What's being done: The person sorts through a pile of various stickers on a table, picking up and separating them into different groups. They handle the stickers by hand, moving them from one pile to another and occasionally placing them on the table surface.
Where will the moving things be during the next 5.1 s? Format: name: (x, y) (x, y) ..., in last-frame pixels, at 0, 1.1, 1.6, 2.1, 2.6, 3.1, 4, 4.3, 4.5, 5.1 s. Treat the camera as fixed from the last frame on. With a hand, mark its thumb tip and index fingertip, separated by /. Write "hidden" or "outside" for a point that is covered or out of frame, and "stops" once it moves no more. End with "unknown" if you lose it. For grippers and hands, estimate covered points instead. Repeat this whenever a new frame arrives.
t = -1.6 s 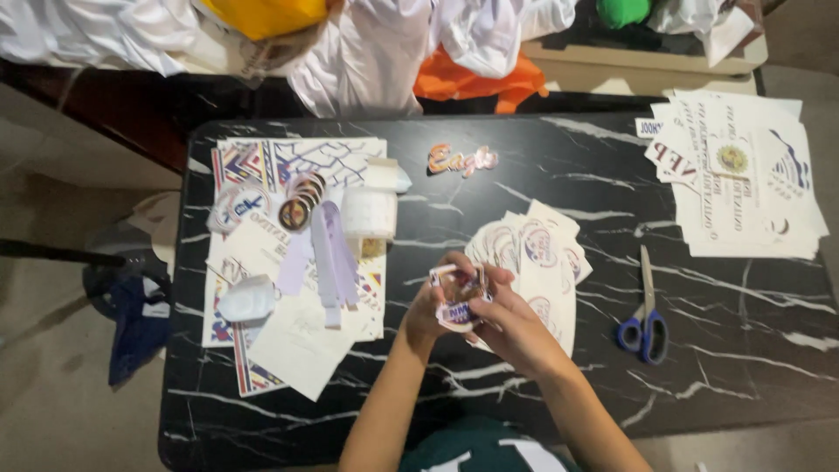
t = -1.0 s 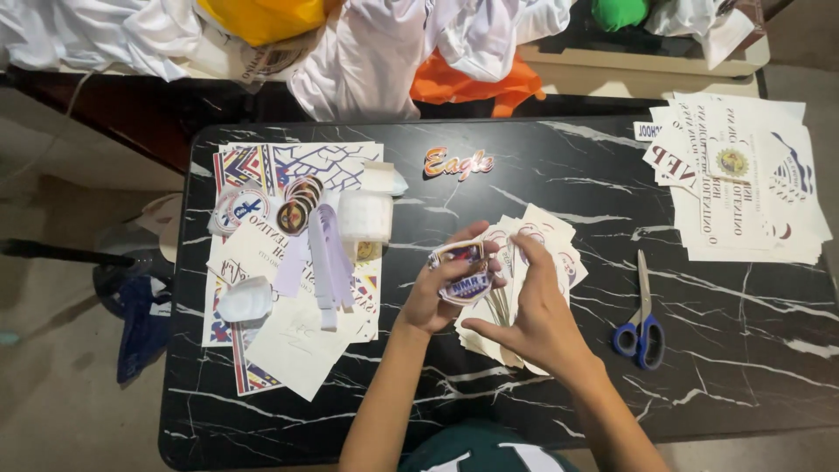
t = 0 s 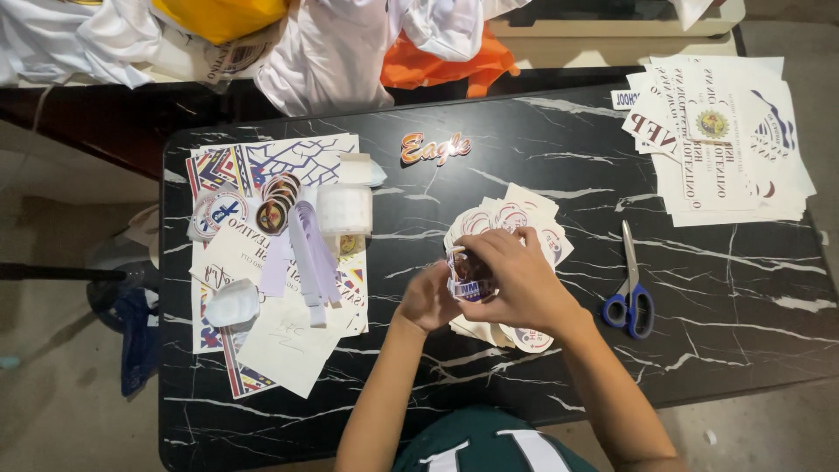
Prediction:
stack of shield-shaped stickers: (469, 275) (490, 186) (494, 146) (488, 149) (489, 137) stops
stack of round black and gold stickers: (271, 216) (271, 216) (271, 216) (271, 216) (271, 216) (271, 216) (271, 216) (250, 221) (250, 233) (273, 268)
left hand: (436, 256)/(481, 256) (422, 235)/(460, 213) (357, 274)/(379, 247) (393, 265)/(413, 241) (352, 270)/(372, 249) (296, 256)/(271, 256) (265, 233)/(259, 222) (271, 222)/(243, 214) (268, 237)/(256, 239) (293, 270)/(293, 259)
right hand: (465, 307)/(461, 241) (493, 213)/(481, 167) (503, 168)/(494, 133) (492, 170)/(485, 134) (499, 166)/(504, 101) (560, 279)/(620, 220) (362, 299)/(357, 277) (389, 298)/(387, 277) (374, 292)/(372, 274) (307, 250)/(304, 248)

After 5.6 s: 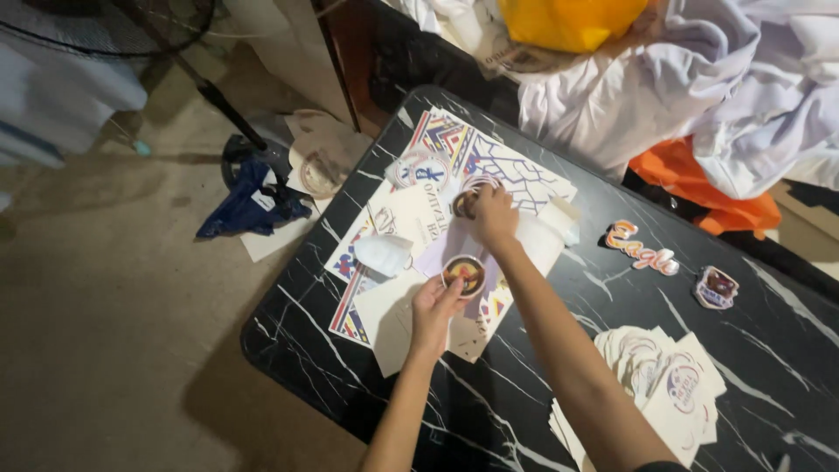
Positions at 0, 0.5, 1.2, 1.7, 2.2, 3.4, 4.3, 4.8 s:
stack of round black and gold stickers: (463, 275) (468, 283) (476, 281) (488, 284) (484, 284) (487, 275) (478, 274) (490, 268)
round black and gold sticker: (468, 205) (477, 208) (504, 217) (493, 282) (484, 284) hidden hidden hidden
round black and gold sticker: hidden hidden hidden (486, 204) (481, 200) (492, 276) (479, 276) hidden
round black and gold sticker: hidden hidden hidden hidden hidden (479, 192) (477, 197) (483, 275)
left hand: (459, 282)/(462, 274) (462, 287)/(466, 279) (470, 287)/(474, 280) (480, 291)/(485, 275) (474, 294)/(482, 282) (481, 288)/(485, 274) (472, 288)/(479, 276) (478, 293)/(481, 273)
right hand: (458, 222)/(483, 188) (469, 228)/(492, 192) (519, 209)/(515, 191) (501, 276)/(498, 258) (470, 217)/(494, 188) (513, 273)/(516, 272) (476, 211)/(471, 201) (506, 295)/(485, 282)

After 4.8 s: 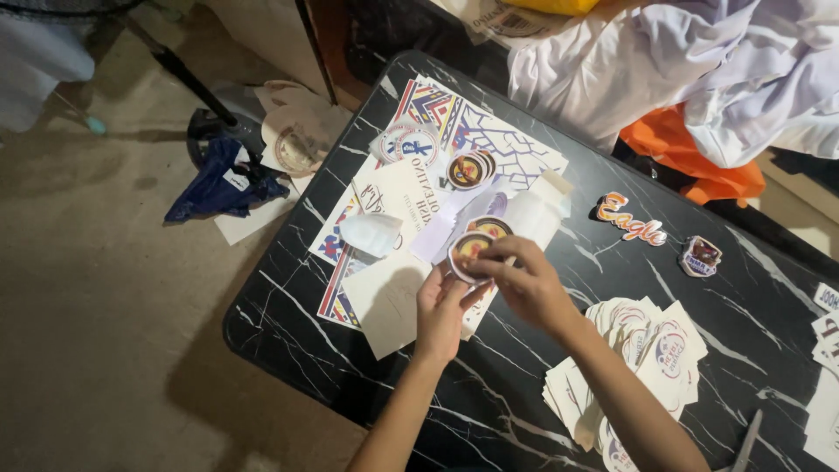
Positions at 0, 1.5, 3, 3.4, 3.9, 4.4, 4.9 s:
stack of round black and gold stickers: (478, 249) (462, 256) (461, 258) stops
left hand: (466, 273)/(468, 252) (453, 270)/(457, 249) (449, 267)/(453, 253) (453, 275)/(453, 252) (450, 271)/(454, 254) stops
right hand: (494, 275)/(473, 264) (505, 227)/(504, 210) (482, 288)/(474, 265) (465, 198)/(458, 174) (492, 232)/(492, 224) (482, 217)/(481, 198) (463, 190)/(460, 179)

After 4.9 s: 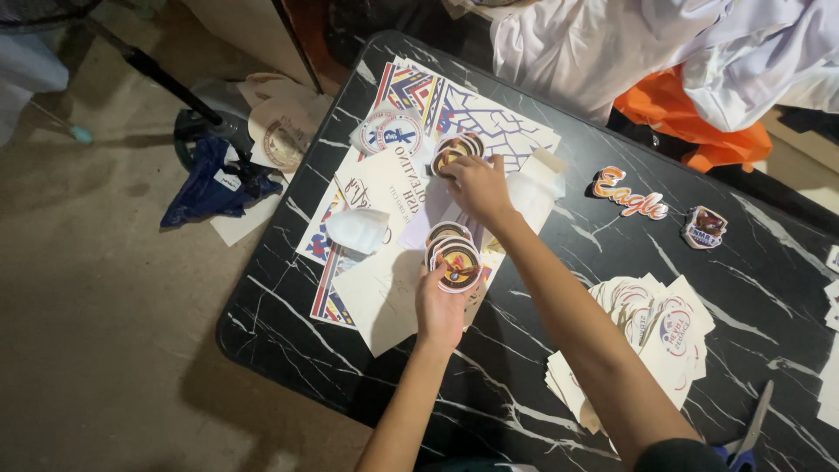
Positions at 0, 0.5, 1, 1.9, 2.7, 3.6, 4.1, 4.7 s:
right hand: (451, 183)/(446, 172) (482, 275)/(470, 258) (462, 181)/(455, 155) (476, 301)/(458, 284) (471, 177)/(466, 171) (468, 194)/(471, 173) (450, 187)/(450, 178) (445, 205)/(449, 186)

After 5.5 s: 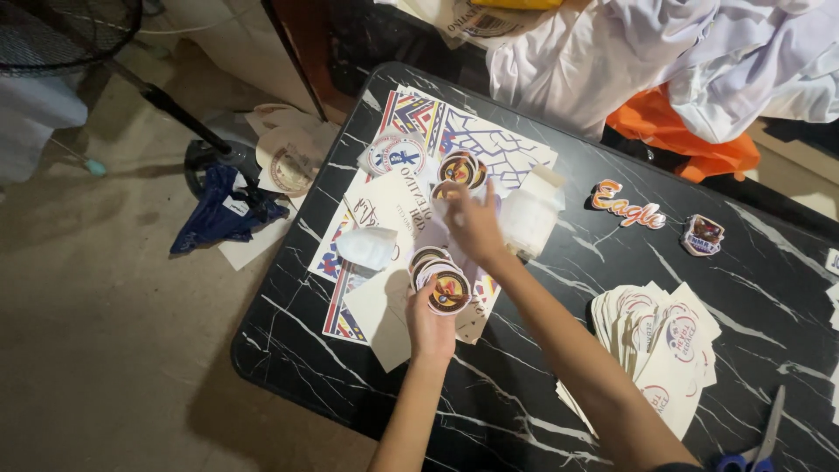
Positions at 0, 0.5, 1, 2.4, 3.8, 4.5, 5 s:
stack of round black and gold stickers: (442, 282) (456, 271) (441, 278) (432, 272) (428, 274) (435, 274) (435, 272)
left hand: (432, 281)/(432, 267) (437, 273)/(458, 262) (431, 277)/(429, 263) (426, 269)/(422, 259) (424, 268)/(415, 252) (423, 270)/(429, 256) (431, 265)/(425, 255)
right hand: (448, 217)/(447, 190) (467, 312)/(463, 278) (453, 240)/(455, 215) (456, 275)/(448, 259) (455, 221)/(455, 199) (463, 188)/(463, 181) (453, 270)/(448, 257)

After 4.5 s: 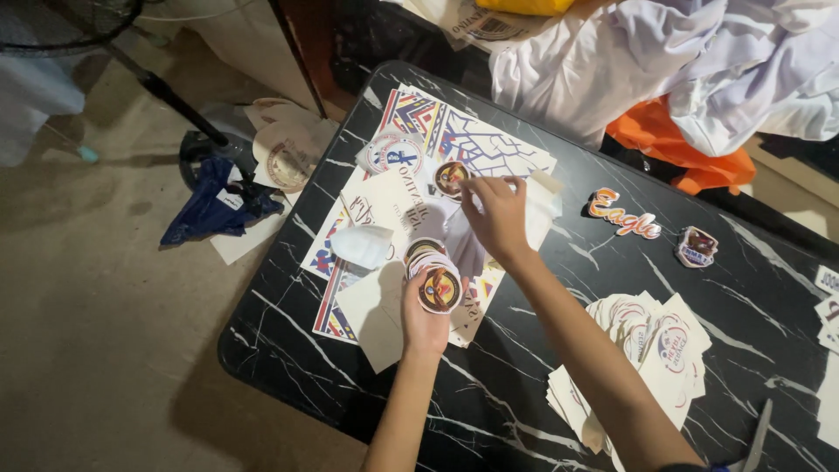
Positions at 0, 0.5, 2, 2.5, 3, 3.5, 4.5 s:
stack of round black and gold stickers: (434, 278) (434, 276) (435, 276) (439, 275) (532, 310) (647, 373) (728, 285)
left hand: (422, 273)/(429, 259) (429, 269)/(425, 258) (430, 271)/(430, 254) (427, 272)/(439, 262) (532, 304)/(534, 288) (656, 356)/(651, 355) (699, 308)/(690, 286)
right hand: (466, 193)/(466, 186) (452, 275)/(448, 261) (446, 207)/(458, 189) (473, 255)/(467, 235) (563, 326)/(586, 302) (646, 384)/(650, 362) (739, 287)/(742, 275)

